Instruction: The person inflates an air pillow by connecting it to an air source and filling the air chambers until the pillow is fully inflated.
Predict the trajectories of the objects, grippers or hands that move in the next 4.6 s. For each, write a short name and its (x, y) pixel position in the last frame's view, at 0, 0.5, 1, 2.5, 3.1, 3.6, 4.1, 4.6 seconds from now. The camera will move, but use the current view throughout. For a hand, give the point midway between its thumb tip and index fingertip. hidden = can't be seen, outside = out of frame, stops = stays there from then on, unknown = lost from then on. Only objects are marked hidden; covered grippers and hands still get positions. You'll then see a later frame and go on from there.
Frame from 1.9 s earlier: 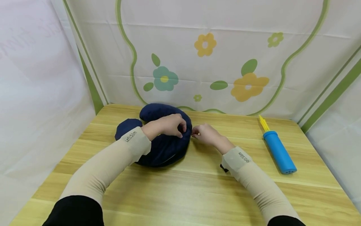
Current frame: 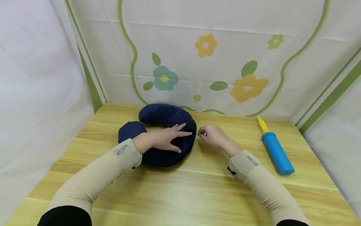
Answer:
right hand: (198, 136) (202, 137) (201, 141) (203, 139) (206, 140) (201, 152) (203, 148) (198, 158)

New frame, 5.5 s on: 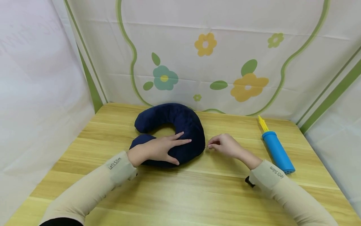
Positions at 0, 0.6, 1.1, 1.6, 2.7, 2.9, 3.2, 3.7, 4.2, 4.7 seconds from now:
navy blue U-shaped neck pillow: (176, 135) (176, 135) (175, 134) (176, 135) (177, 138) (177, 138) (177, 138) (178, 137) (183, 134) (189, 131)
left hand: (185, 153) (186, 152) (186, 151) (189, 151) (191, 148) (180, 137) (159, 119) (153, 118) (159, 124) (169, 135)
right hand: (210, 148) (207, 156) (202, 157) (204, 155) (209, 154) (209, 155) (208, 155) (207, 151) (219, 137) (225, 127)

